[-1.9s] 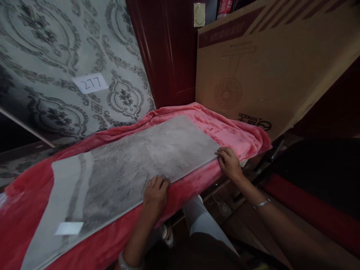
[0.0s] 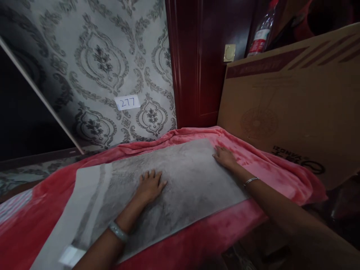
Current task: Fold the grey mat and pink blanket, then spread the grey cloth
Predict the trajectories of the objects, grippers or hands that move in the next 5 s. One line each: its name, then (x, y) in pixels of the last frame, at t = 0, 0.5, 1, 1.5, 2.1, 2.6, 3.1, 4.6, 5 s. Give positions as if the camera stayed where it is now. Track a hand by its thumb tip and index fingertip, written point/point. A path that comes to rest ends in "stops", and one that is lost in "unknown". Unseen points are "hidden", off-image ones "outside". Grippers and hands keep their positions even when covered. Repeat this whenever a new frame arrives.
grey towel with pale stripes: (160, 189) (161, 186) (162, 184) (161, 180) (161, 179) (161, 177) (160, 176) (158, 187) (158, 187)
left hand: (165, 179)/(162, 172) (204, 179)/(203, 167) (188, 162)/(187, 157) (180, 158)/(179, 156) (180, 158)/(180, 157) (181, 159)/(181, 157) (181, 159)/(181, 157) (182, 163)/(181, 160) (137, 172)/(133, 165)
right hand: (214, 154)/(214, 147) (210, 141)/(208, 140) (206, 145)/(209, 146) (204, 153)/(206, 153) (201, 146)/(201, 142) (204, 144)/(203, 140) (200, 142)/(198, 136) (190, 151)/(190, 145) (190, 151)/(191, 146)

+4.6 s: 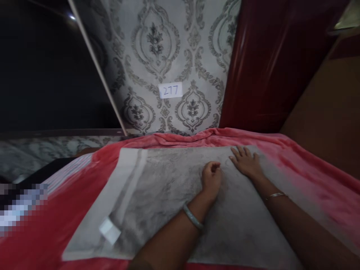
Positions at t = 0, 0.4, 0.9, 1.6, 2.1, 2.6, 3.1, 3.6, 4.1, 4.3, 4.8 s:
left hand: (221, 169)/(221, 166) (168, 164)/(165, 155) (144, 158)/(144, 151) (165, 163)/(163, 156) (165, 163)/(163, 156) (163, 160)/(160, 154) (162, 160)/(159, 153) (164, 159)/(160, 153) (165, 164)/(163, 156) (151, 159)/(151, 154) (138, 164)/(141, 157)
right hand: (231, 156)/(232, 149) (232, 157)/(233, 150) (232, 156)/(233, 149) (173, 168)/(171, 159) (239, 161)/(239, 153) (210, 160)/(210, 150) (245, 152)/(247, 145) (232, 172)/(230, 161) (232, 180)/(231, 169) (231, 181)/(230, 170) (174, 167)/(175, 157)

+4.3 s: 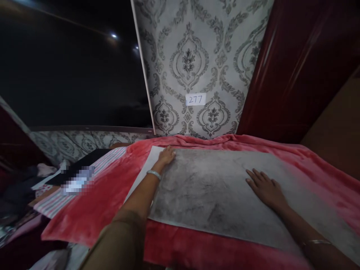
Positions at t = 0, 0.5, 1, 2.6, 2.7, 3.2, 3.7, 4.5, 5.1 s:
left hand: (175, 154)/(174, 151) (163, 158)/(164, 153) (164, 158)/(164, 153) unknown
right hand: (247, 180)/(246, 171) (195, 163)/(196, 155) (180, 158)/(183, 152) (274, 188)/(277, 179) (246, 181)/(247, 170) (257, 167)/(256, 160) (225, 163)/(223, 154) (267, 166)/(269, 158) (315, 203)/(313, 190)

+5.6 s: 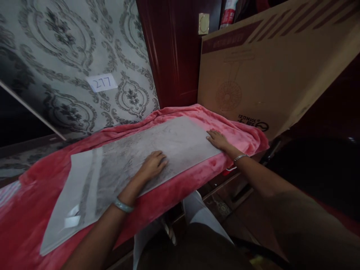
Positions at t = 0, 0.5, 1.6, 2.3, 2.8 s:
left hand: (165, 161)/(166, 156) (181, 145)/(180, 141) (182, 124)/(181, 120) (180, 143)/(180, 136) (137, 162)/(138, 153)
right hand: (207, 136)/(206, 131) (197, 136)/(194, 133) (198, 140)/(193, 137) (197, 138)/(194, 132) (198, 140)/(195, 134)

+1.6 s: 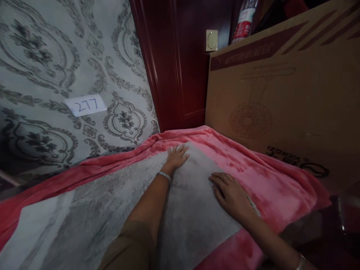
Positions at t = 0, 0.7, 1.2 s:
left hand: (189, 156)/(188, 149) (187, 193)/(187, 177) (118, 226)/(124, 204)
right hand: (215, 188)/(206, 181) (213, 185)/(207, 172) (214, 186)/(208, 174)

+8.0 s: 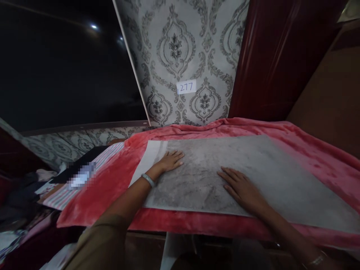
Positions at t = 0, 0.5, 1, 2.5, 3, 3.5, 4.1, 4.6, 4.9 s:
left hand: (183, 164)/(185, 155) (182, 149)/(181, 142) (180, 148)/(179, 141) (159, 146)/(158, 142) unknown
right hand: (224, 185)/(217, 174) (224, 178)/(216, 170) (213, 149)/(211, 143) unknown

